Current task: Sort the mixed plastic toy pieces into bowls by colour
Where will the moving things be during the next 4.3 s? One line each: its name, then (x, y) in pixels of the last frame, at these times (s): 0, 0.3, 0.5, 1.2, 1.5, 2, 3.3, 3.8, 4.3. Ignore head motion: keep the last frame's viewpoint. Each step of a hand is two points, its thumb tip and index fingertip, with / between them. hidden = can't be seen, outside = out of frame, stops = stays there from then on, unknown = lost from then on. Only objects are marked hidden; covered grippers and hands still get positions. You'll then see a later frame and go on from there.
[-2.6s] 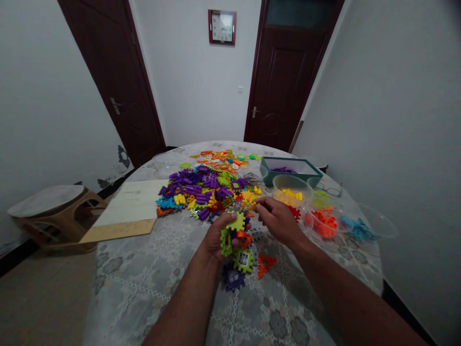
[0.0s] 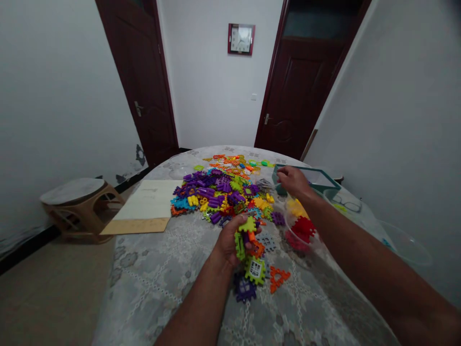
first handful of mixed toy pieces: (247, 238) (247, 239) (247, 238) (247, 233) (243, 232) (240, 231) stops
lime green solid gear tile: (249, 225) (248, 226) (248, 228) (302, 194) (337, 204) hidden hidden hidden hidden
lime green open frame tile: (239, 246) (239, 247) (241, 246) (247, 274) (247, 274) hidden hidden hidden hidden
lime green window tile: (255, 270) (255, 270) (255, 270) (255, 270) (255, 270) (255, 270) (255, 270) (252, 271) (331, 213)
small orange peg piece: (251, 236) (251, 237) (251, 235) (252, 231) (248, 229) (245, 226) (244, 225) (241, 225) (245, 226)
left hand: (247, 218)/(250, 216) (248, 218)/(252, 215) (250, 214)/(255, 216) (246, 212)/(251, 217) (241, 211)/(247, 216) (238, 209)/(243, 214) (236, 209)/(241, 211) (233, 209)/(238, 212) (239, 211)/(244, 211)
right hand: (277, 176)/(273, 176) (262, 205)/(259, 206) (254, 232)/(249, 226) (312, 196)/(307, 200) (342, 194)/(339, 190) (238, 345)/(217, 325) (307, 235)/(300, 227) (262, 284)/(252, 267) (329, 220)/(325, 208)

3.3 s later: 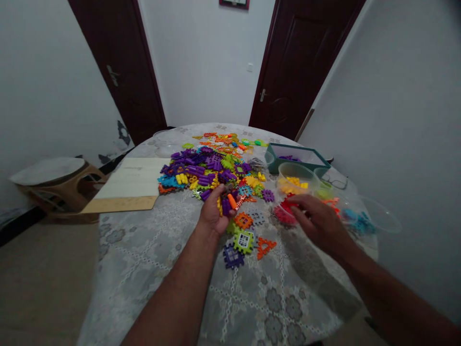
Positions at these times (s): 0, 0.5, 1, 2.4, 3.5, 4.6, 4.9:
first handful of mixed toy pieces: (228, 204) (223, 205) (227, 205) (235, 212) stops
lime green window tile: (243, 241) (240, 243) (318, 189) hidden hidden hidden hidden
small orange peg piece: (232, 202) (229, 201) (234, 202) (240, 210) (244, 200) hidden hidden
yellow frame tile: hidden hidden (220, 206) (225, 212) stops
left hand: (224, 186)/(229, 188) (221, 186)/(226, 189) (227, 189)/(232, 189) (233, 191)/(242, 194) stops
right hand: (294, 209)/(287, 202) (248, 254)/(239, 239) (315, 195)/(312, 184) (266, 164)/(264, 165) (250, 200)/(247, 200) (250, 214)/(243, 205) (254, 205)/(249, 206)

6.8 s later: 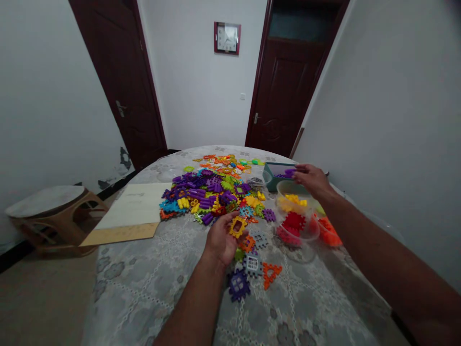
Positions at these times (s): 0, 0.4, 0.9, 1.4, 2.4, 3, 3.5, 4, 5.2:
purple window tile: (238, 284) (238, 284) (238, 284) (238, 284) (241, 283) (241, 249) hidden hidden (229, 250)
orange triangle tile: (270, 274) (270, 274) (270, 274) (270, 274) (275, 263) hidden hidden hidden (240, 227)
grey window tile: (252, 263) (252, 263) (252, 263) (252, 263) (252, 263) hidden hidden hidden (227, 222)
grey lattice tile: (261, 240) (261, 240) (261, 240) (261, 240) (261, 240) hidden hidden (248, 236) (248, 238)
lime green solid gear tile: (239, 255) (239, 255) (239, 255) (239, 255) (241, 252) (247, 236) (244, 231) hidden hidden
yellow frame tile: (238, 227) (243, 226) (249, 229) (290, 195) hidden hidden hidden hidden hidden
left hand: (234, 218)/(236, 214) (242, 226)/(241, 213) (247, 225)/(250, 218) (233, 212)/(237, 209) (254, 316)/(245, 249) (252, 265)/(251, 234) (241, 244)/(244, 237) (236, 234)/(237, 231) (241, 228)/(239, 227)
right hand: (291, 175)/(290, 170) (260, 220)/(252, 213) (260, 230)/(254, 227) (296, 195)/(293, 189) (282, 269)/(280, 269) (252, 253)/(247, 251) (257, 238)/(250, 235) (252, 245)/(250, 231) (249, 244)/(244, 229)

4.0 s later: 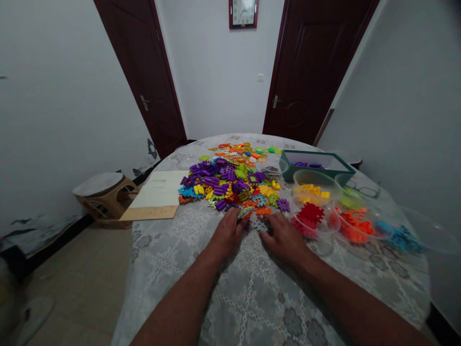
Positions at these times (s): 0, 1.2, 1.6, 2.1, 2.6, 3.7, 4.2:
grey window tile: hidden (238, 209) (238, 207) (238, 206) (238, 206) (247, 199) (274, 168)
grey lattice tile: (259, 224) (259, 226) (263, 221) (335, 200) (305, 189) hidden hidden
right hand: (263, 232)/(262, 219) (258, 231)/(255, 217) (266, 232)/(259, 214) (339, 209)/(343, 193) (311, 195)/(308, 182) (249, 196)/(251, 197) (276, 163)/(275, 159)

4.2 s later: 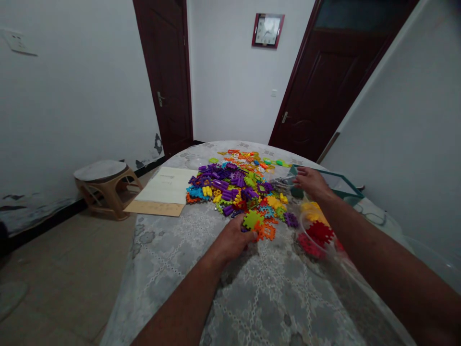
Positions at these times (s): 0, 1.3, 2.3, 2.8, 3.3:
purple window tile: hidden (249, 246) (249, 237) (254, 228) (272, 244)
orange triangle tile: (260, 231) (262, 240) (340, 213) (373, 226) hidden
lime green solid gear tile: (252, 220) (362, 216) hidden hidden hidden
left hand: (259, 235)/(256, 228) (265, 232)/(260, 235) (260, 224)/(260, 227) (255, 233)/(259, 219) (272, 233)/(271, 235)
right hand: (290, 176)/(289, 172) (374, 208)/(371, 201) (347, 221)/(344, 215) (383, 230)/(384, 219) (284, 264)/(277, 244)

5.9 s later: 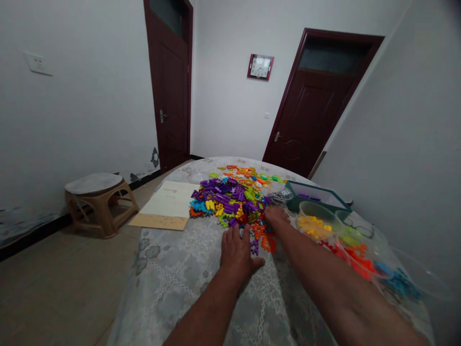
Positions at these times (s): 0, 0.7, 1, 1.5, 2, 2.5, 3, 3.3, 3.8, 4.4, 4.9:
second handful of mixed toy pieces: (261, 229) (254, 237) (254, 236) (259, 230) (261, 228) (262, 229) (260, 227) (259, 228) (261, 234) (266, 235) (255, 224)
left hand: (261, 263)/(248, 227) (260, 255)/(248, 225) (255, 252)/(250, 224) (261, 248)/(258, 221) (264, 221)/(261, 226) (260, 218)/(259, 217) (267, 221)/(263, 218) (268, 223)/(261, 216) (270, 226)/(263, 218) (262, 224)/(253, 215) (249, 215)/(243, 207)
right hand: (264, 210)/(268, 207) (259, 224)/(258, 227) (260, 227)/(256, 231) (266, 224)/(260, 227) (267, 224)/(262, 227) (268, 224)/(263, 225) (269, 225)/(264, 214) (269, 228)/(263, 214) (271, 221)/(266, 213) (285, 213)/(283, 208) (276, 219)/(276, 210)

